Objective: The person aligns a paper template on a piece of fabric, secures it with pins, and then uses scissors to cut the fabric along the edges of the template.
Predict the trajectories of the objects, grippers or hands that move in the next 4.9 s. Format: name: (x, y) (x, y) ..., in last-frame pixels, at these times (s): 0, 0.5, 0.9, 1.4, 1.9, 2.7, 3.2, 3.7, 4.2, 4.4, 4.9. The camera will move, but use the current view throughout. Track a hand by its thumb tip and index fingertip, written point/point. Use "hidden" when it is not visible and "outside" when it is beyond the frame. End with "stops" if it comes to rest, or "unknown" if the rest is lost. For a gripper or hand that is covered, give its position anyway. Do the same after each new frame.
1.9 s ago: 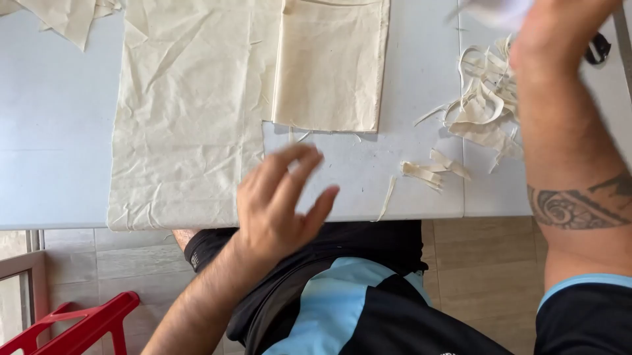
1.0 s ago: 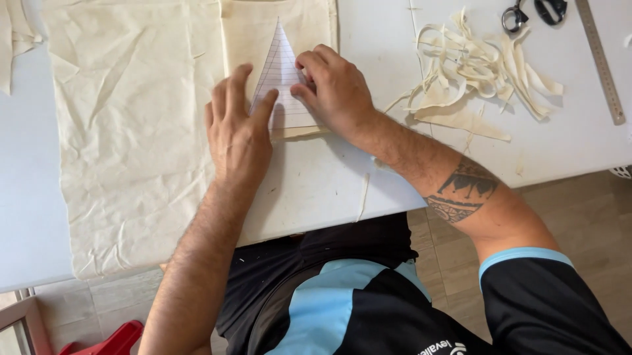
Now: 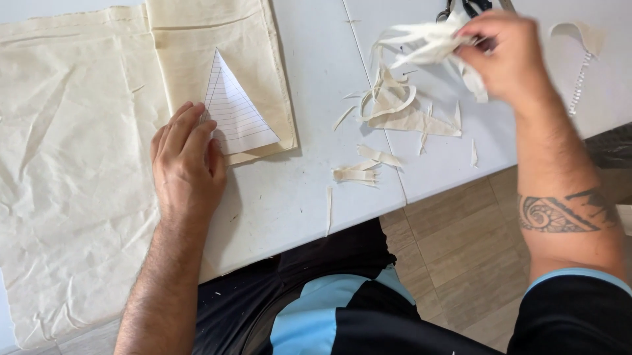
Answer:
triangular lined paper template: (235, 113) (232, 115) (219, 118) (224, 122) (233, 127) (245, 115) (259, 119) (255, 114) (250, 115) (262, 117) (260, 115)
partly folded cream fabric: (133, 138) (133, 138) (133, 138) (133, 138) (133, 138) (133, 138) (133, 138) (133, 138) (145, 134) (156, 143) (145, 127)
tangle of cream fabric strips: (434, 43) (463, 28) stops
small bunch of cream fabric scraps: (395, 106) (395, 106) (356, 150) (458, 29) (462, 27) hidden hidden hidden hidden hidden hidden
dark-headed sewing pin: (408, 73) (408, 73) (408, 73) (408, 73) (399, 84) (255, 123) (265, 130) (261, 137) (258, 102) (267, 102) (274, 100)
left hand: (204, 140)/(213, 126) (205, 141)/(210, 131) (198, 142)/(202, 136) (200, 142)/(206, 135) (212, 146)/(216, 143) (262, 155)/(237, 132) (275, 167)/(252, 141) (272, 162)/(249, 136) (271, 154)/(249, 131) (270, 154)/(256, 134) (254, 151)/(254, 134)

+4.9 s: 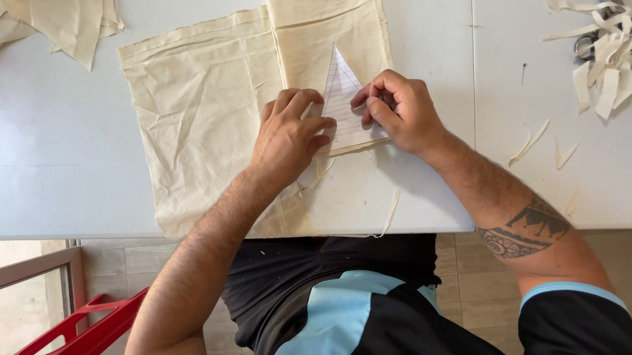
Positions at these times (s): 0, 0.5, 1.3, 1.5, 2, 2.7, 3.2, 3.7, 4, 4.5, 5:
triangular lined paper template: (343, 108) (343, 113) (348, 104) (344, 104) (333, 118) (321, 102) stops
partly folded cream fabric: (255, 106) (257, 100) (265, 111) (267, 128) (236, 138) (263, 119) (268, 115) (265, 113) (267, 117) (271, 112) (268, 111)
dark-headed sewing pin: (366, 101) (365, 102) (419, 70) (416, 71) (332, 90) (326, 86) stops
left hand: (326, 142)/(330, 126) (333, 100)/(332, 89) (345, 135)/(337, 81) (346, 131)/(324, 80) (329, 122)/(310, 81) (268, 57)/(240, 35) (268, 46)/(241, 2) (262, 54)/(270, 19) (264, 49)/(270, 29) (304, 78)/(294, 9) (301, 80)/(306, 40)
right hand: (369, 100)/(369, 109) (371, 102)/(367, 108) (421, 67)/(421, 79) (417, 68)/(417, 78) (333, 87)/(335, 95) (332, 85)/(334, 92) (335, 83)/(335, 93) (331, 86)/(333, 92) stops

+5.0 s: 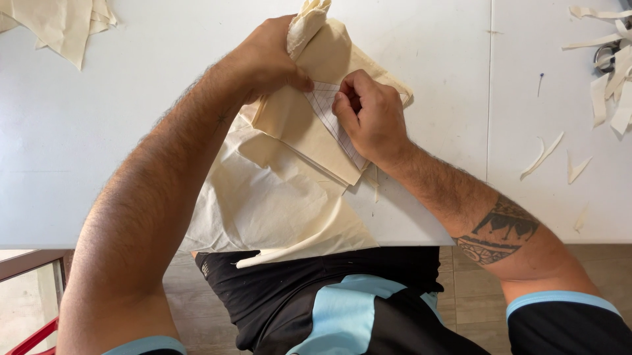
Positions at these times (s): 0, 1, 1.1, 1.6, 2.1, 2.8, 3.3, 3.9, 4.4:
triangular lined paper template: (329, 110) (327, 110) (327, 110) (327, 106) (328, 105) (328, 106) (325, 101) (380, 139) (380, 139)
partly folded cream fabric: (284, 143) (284, 145) (285, 145) (290, 144) (292, 143) (290, 145) (283, 140) (297, 137) (278, 120)
dark-headed sewing pin: (336, 95) (333, 97) (334, 99) (336, 102) (333, 97) (330, 95) (377, 114) stops
dark-headed sewing pin: (540, 83) (540, 83) (540, 83) (540, 83) (540, 83) (540, 83) (540, 83) (532, 75) (509, 88)
left hand: (310, 88)/(315, 44) (310, 87)/(313, 55) (309, 87)/(319, 54) (307, 85)/(323, 60) (314, 82)/(330, 54) (312, 80)/(319, 52) (300, 75)/(316, 39) (394, 51)/(421, 41) (351, 187)/(347, 140)
right hand: (342, 95)/(345, 100) (339, 101)/(339, 104) (341, 102)/(342, 106) (343, 106)/(345, 108) (336, 98)/(339, 99) (338, 95)/(340, 99) (338, 117)/(342, 112) (536, 70)/(541, 74) (512, 87)/(511, 99)

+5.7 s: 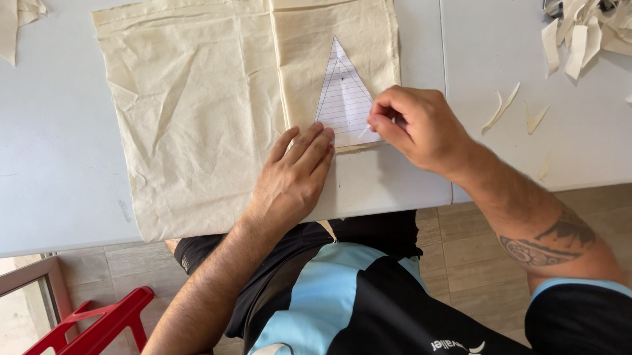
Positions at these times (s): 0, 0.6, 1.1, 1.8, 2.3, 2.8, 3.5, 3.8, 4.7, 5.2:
triangular lined paper template: (345, 105) (333, 108) (327, 113) (271, 147) (271, 152) (267, 151) (269, 151) (268, 148) (264, 140) (262, 145)
partly folded cream fabric: (252, 99) (245, 95) (240, 102) (175, 128) (184, 128) (187, 122) (178, 129) (175, 128) (186, 126) (182, 128)
dark-headed sewing pin: (367, 128) (347, 116) (359, 109) (264, 144) (269, 130) (265, 140) (267, 140) (271, 143) (268, 156) (266, 145)
left hand: (325, 157)/(332, 148) (320, 187)/(329, 171) (300, 236)/(275, 178) (278, 215)/(260, 201) (262, 190)/(225, 176) (208, 164)/(206, 181) (245, 193)/(213, 161) (254, 173)/(187, 130) (265, 168)/(240, 139) (262, 169)/(234, 145)
right hand: (369, 114)/(377, 120) (347, 110)/(353, 115) (359, 98)/(363, 104) (265, 139)/(271, 142) (267, 120)/(275, 129) (265, 123)/(273, 131) (264, 128)/(274, 136) (269, 130)/(280, 135) (266, 144)/(276, 147) (264, 136)/(274, 139)

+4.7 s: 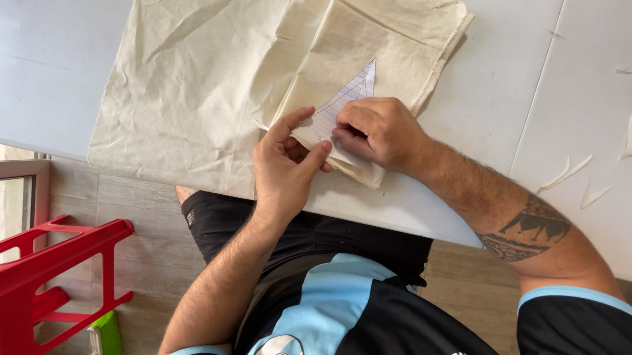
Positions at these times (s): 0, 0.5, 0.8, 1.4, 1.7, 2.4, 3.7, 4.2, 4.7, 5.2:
triangular lined paper template: (334, 118) (329, 123) (331, 120) (330, 116) (331, 115) (422, 93) stops
partly folded cream fabric: (276, 77) (275, 77) (278, 73) (278, 70) (281, 70) (297, 60) stops
black-handled metal scissors: outside outside outside outside outside outside hidden hidden outside (461, 180)
dark-headed sewing pin: (334, 136) (334, 124) (336, 122) (340, 121) (340, 123) (385, 112) stops
left hand: (324, 147)/(310, 109) (322, 146)/(306, 113) (325, 148)/(301, 115) (324, 148)/(285, 99) (329, 148)/(289, 99) (307, 182)/(279, 137) (366, 143)/(358, 94) (365, 134)/(351, 86) (393, 129)/(381, 101) (453, 216)/(462, 192)
right hand: (335, 123)/(343, 130) (336, 114)/(343, 121) (336, 114)/(343, 120) (342, 117)/(341, 121) (343, 119)/(342, 122) (337, 109)/(330, 114) unknown

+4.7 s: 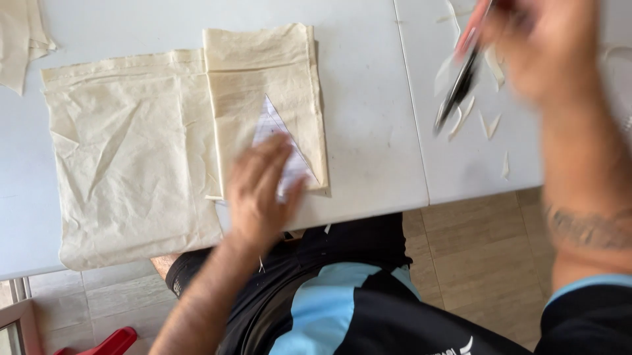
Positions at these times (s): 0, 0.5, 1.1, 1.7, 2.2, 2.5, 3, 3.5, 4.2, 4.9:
triangular lined paper template: (276, 148) (276, 148) (276, 148) (287, 147) (292, 161) (293, 163) (305, 177) (309, 177) (309, 180) (315, 183)
partly folded cream fabric: (188, 146) (188, 146) (188, 146) (201, 136) (204, 131) (201, 139) (214, 147) (215, 147) (220, 150) (221, 146)
black-handled metal scissors: (466, 74) (368, 202) (408, 220) (393, 233) (397, 265) (403, 282) (391, 264) (390, 249) (390, 255) (389, 255)
left hand: (311, 169)/(295, 149) (383, 233)/(387, 209) (413, 246)/(403, 209) (350, 237)/(319, 189) (342, 230)/(329, 192) (339, 211)/(333, 199) (354, 223)/(358, 215) (356, 224)/(363, 220) (351, 227)/(361, 222) (350, 271)/(334, 250)
right hand: (484, 7)/(472, 24) (416, 221)/(414, 188) (400, 268)/(400, 244) (384, 285)/(378, 247) (403, 335)/(388, 274) (400, 334)/(399, 306) (382, 303)/(388, 292) (384, 286)/(392, 276) (390, 291)/(395, 286) (389, 288)/(389, 282)

